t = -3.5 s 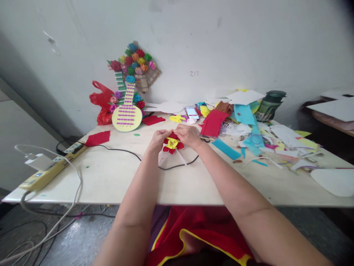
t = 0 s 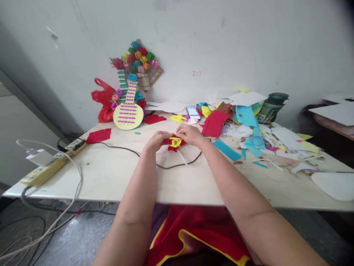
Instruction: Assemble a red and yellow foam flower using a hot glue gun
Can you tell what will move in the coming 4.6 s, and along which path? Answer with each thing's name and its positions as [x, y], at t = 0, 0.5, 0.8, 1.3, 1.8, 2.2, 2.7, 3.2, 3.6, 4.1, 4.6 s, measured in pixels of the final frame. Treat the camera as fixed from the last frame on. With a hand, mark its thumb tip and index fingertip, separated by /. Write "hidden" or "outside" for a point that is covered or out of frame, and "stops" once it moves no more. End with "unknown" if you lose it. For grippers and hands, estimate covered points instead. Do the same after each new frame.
red and yellow foam flower: [175, 143] [175, 142] [172, 136] [174, 136] [172, 135] [171, 136] [173, 141] [173, 142] [173, 141] stops
thin wooden stick: hidden hidden [177, 129] [190, 126] [187, 127] [180, 127] [177, 135] stops
left hand: [174, 135]/[174, 136] [174, 133]/[174, 137] [169, 127]/[170, 131] [170, 127]/[171, 131] [169, 126]/[169, 131] [169, 127]/[167, 133] [172, 132]/[170, 136] [172, 136]/[170, 137] [171, 135]/[171, 136] [168, 128]/[171, 131] [168, 131]/[170, 133]
right hand: [177, 134]/[176, 137] [178, 132]/[176, 134] [182, 127]/[183, 132] [179, 130]/[176, 125] [177, 130]/[176, 129] [179, 130]/[177, 130] [183, 132]/[178, 133] [180, 137]/[174, 137] [179, 137]/[173, 135] [181, 134]/[175, 131] [182, 134]/[174, 131]

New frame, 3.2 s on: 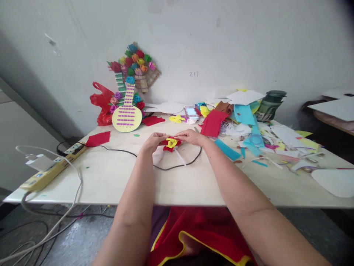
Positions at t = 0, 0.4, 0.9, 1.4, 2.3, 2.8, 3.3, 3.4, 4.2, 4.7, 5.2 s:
red and yellow foam flower: [171, 143] [172, 142] [172, 138] [173, 139] [165, 132] [161, 131] [163, 132] [164, 131] [167, 133] stops
thin wooden stick: [177, 137] [178, 135] [178, 133] [177, 134] [169, 123] [171, 121] [171, 122] stops
white hot glue gun: [176, 149] [176, 149] [176, 149] [176, 149] [175, 143] [180, 139] [184, 124] stops
left hand: [171, 137]/[169, 139] [170, 136]/[170, 137] [166, 130]/[170, 132] [166, 132]/[169, 134] [160, 125]/[161, 129] [158, 126]/[159, 129] [159, 126]/[160, 129] [160, 126]/[161, 129] [163, 126]/[166, 131] stops
right hand: [178, 138]/[172, 138] [178, 138]/[172, 136] [180, 134]/[173, 132] [180, 134]/[173, 132] [184, 141]/[179, 137] [185, 140]/[183, 137] [184, 133]/[185, 132] [183, 132]/[185, 132] [183, 134]/[182, 131] [182, 134]/[181, 128] [181, 133]/[181, 128]

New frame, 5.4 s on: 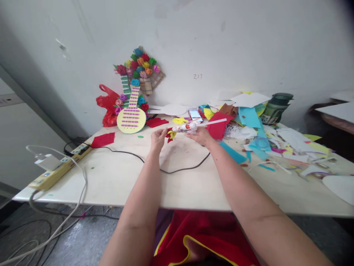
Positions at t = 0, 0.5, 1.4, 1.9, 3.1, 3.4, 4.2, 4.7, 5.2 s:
red and yellow foam flower: [171, 135] [170, 134] [164, 130] [170, 132] [176, 137] stops
thin wooden stick: [176, 126] [174, 126] [172, 117] [176, 119] [190, 127] [194, 127] [192, 127] [194, 129] [195, 130]
white hot glue gun: [186, 128] [188, 126] [179, 139] [179, 142] [181, 146] stops
left hand: [168, 128]/[170, 131] [167, 127]/[169, 131] [159, 126]/[159, 127] [166, 130]/[165, 129] [172, 133]/[172, 132] stops
right hand: [186, 135]/[185, 131] [187, 134]/[186, 129] [189, 143]/[182, 134] [186, 146]/[180, 138] [183, 131]/[184, 134] [184, 132]/[184, 132] [185, 128]/[182, 127] [180, 131]/[178, 130] [180, 131]/[177, 131]

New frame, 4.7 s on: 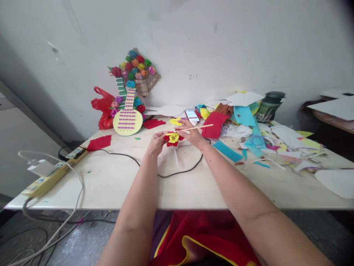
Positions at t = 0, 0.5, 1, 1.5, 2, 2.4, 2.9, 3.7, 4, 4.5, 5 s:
thin wooden stick: [190, 129] [191, 130] [191, 129] [191, 130] [191, 130] [191, 130] [191, 131] [195, 126] [197, 124] [199, 121] [193, 127]
left hand: [170, 135]/[169, 135] [171, 135]/[171, 135] [171, 134]/[172, 133] [170, 133]/[170, 134] [164, 129]/[169, 129] [173, 137]/[170, 128] [172, 135]/[168, 127] [168, 134]/[164, 126] stops
right hand: [177, 131]/[174, 130] [176, 132]/[173, 132] [175, 131]/[173, 132] [176, 131]/[173, 132] [176, 131]/[173, 131] [177, 131]/[173, 130] [176, 131]/[172, 130] [181, 126]/[178, 124] [182, 125]/[180, 123] [188, 121]/[183, 125] [180, 129]/[182, 130]

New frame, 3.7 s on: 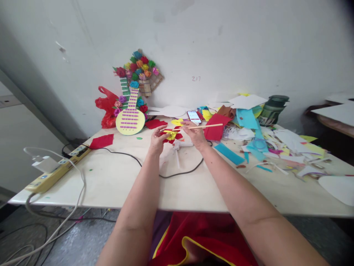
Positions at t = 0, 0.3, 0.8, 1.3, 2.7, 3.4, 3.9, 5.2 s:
red and yellow foam flower: [172, 136] [172, 136] [171, 135] [172, 134] [180, 146] [178, 146] [173, 143] [174, 144]
thin wooden stick: [197, 127] [199, 126] [202, 122] [195, 128] [181, 130] [176, 125] [205, 121] [193, 130]
left hand: [170, 134]/[166, 127] [169, 134]/[166, 127] [168, 134]/[165, 126] [169, 134]/[165, 126] [178, 135]/[177, 139] [178, 138]/[176, 140] [172, 136]/[170, 137] [174, 136]/[174, 135]
right hand: [183, 127]/[180, 124] [184, 126]/[182, 124] [190, 122]/[186, 126] [182, 130]/[184, 131] [179, 137]/[184, 140] [178, 134]/[183, 139] [195, 120]/[190, 126] [181, 130]/[179, 131]

